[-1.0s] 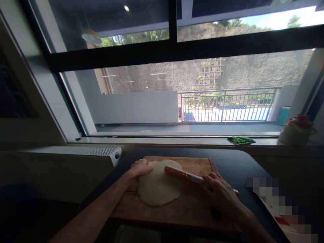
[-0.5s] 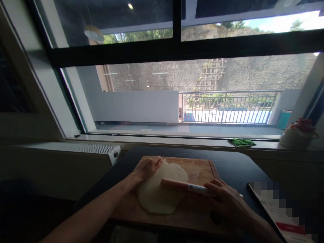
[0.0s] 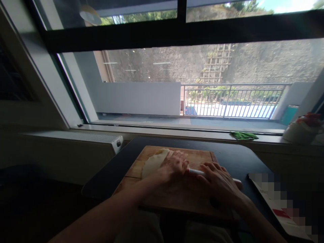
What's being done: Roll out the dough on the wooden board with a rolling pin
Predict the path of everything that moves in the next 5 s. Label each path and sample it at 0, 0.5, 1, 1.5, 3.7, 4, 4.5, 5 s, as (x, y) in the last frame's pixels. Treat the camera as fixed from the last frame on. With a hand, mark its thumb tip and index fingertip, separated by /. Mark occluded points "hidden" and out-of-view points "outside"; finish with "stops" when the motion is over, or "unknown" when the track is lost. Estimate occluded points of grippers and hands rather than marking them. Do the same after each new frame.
wooden rolling pin: (204, 175) (204, 176) (205, 157) (208, 160) (177, 168) (174, 174) (174, 171) (172, 160)
flat round dough: (159, 169) (159, 169) (164, 171) (165, 129) (166, 175) stops
left hand: (187, 159)/(187, 155) (177, 160)/(180, 156) (163, 154)/(160, 154) (167, 139)/(166, 141) (160, 160)/(161, 160) (153, 171)/(157, 168) (160, 171)/(161, 163) (162, 153)/(161, 151)
right hand: (201, 175)/(200, 169) (202, 179)/(198, 166) (201, 157)/(199, 152) (204, 159)/(201, 152) (179, 162)/(180, 159) (177, 173)/(178, 163) (174, 168)/(175, 160) (170, 151)/(171, 151)

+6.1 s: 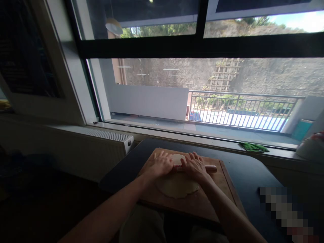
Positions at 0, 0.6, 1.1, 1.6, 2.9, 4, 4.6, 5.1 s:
wooden rolling pin: (184, 168) (183, 163) (185, 177) (183, 162) (203, 162) (178, 168) (176, 173) (177, 166)
left hand: (173, 159)/(171, 156) (172, 150)/(170, 150) (173, 172)/(173, 163) (174, 149)/(171, 148) (175, 156)/(171, 155) (170, 154)/(169, 156) (169, 165)/(168, 162) (171, 155)/(169, 154)
right hand: (183, 160)/(185, 158) (182, 151)/(184, 153) (184, 179)/(186, 166) (181, 151)/(183, 152) (208, 167)/(209, 168) (181, 159)/(183, 161) (179, 169)/(181, 163) (180, 160)/(181, 158)

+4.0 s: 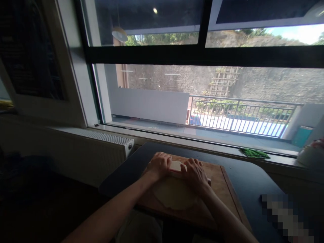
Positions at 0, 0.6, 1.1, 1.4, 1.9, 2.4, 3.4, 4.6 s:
wooden rolling pin: (180, 174) (178, 179) (179, 172) (177, 176) (179, 171) (178, 167) (179, 167) (178, 172)
left hand: (171, 159)/(171, 161) (170, 170)/(169, 168) (173, 160)/(171, 159) (171, 167)/(169, 161) (173, 161)/(170, 155) (173, 156)/(170, 153) (172, 155)/(169, 155) (172, 165)/(171, 162)
right hand: (183, 165)/(184, 167) (181, 175)/(182, 169) (182, 166)/(182, 164) (179, 174)/(181, 168) (181, 165)/(182, 163) (182, 161)/(182, 161) (183, 154)/(185, 159) (183, 168)/(183, 168)

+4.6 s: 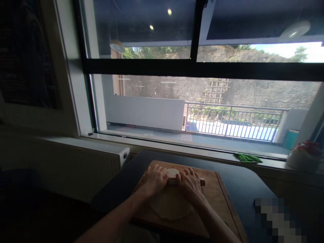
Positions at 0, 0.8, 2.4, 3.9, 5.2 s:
wooden rolling pin: (174, 180) (174, 175) (175, 175) (175, 185) (177, 172)
left hand: (167, 173)/(167, 169) (167, 166)/(166, 165) (169, 165)/(168, 162) (168, 187)/(168, 175) (173, 167)/(171, 163)
right hand: (178, 175)/(179, 175) (183, 169)/(184, 172) unknown

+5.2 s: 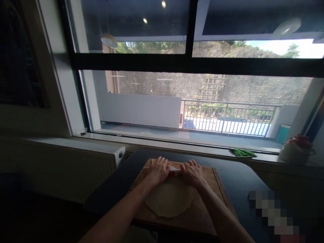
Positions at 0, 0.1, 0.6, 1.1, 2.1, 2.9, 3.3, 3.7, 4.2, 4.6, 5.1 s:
wooden rolling pin: (174, 171) (174, 171) (173, 181) (174, 169) (173, 166) (174, 168) (175, 177) (177, 170) (175, 178) (176, 172) (178, 185)
left hand: (169, 166)/(168, 162) (170, 163)/(169, 162) (165, 188)/(170, 176) (171, 165)/(171, 160) (172, 163)/(171, 162) (176, 163)/(175, 163) (178, 179)/(179, 175) (187, 166)/(185, 168) (186, 181)/(188, 175) (189, 167)/(186, 167) (181, 186)/(186, 182)

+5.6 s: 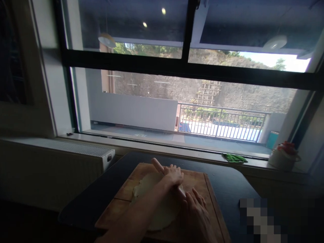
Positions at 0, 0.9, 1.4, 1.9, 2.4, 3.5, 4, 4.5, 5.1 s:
wooden rolling pin: (175, 185) (172, 187) (163, 193) (169, 192) (169, 194) (171, 191) (162, 198) (172, 190) (168, 193)
left hand: (185, 172)/(182, 172) (182, 177)/(181, 174) (170, 186)/(170, 180) (177, 183)/(177, 178) (176, 184)/(175, 179) (184, 180)/(181, 174) (168, 190)/(169, 181) (184, 177)/(182, 173) (177, 181)/(177, 179)
right hand: (183, 204)/(184, 195) (185, 207)/(183, 199) (177, 212)/(175, 204) (181, 214)/(179, 204) (179, 210)/(177, 203) (183, 208)/(182, 200) (173, 222)/(170, 207) (183, 205)/(181, 200) (180, 210)/(176, 200)

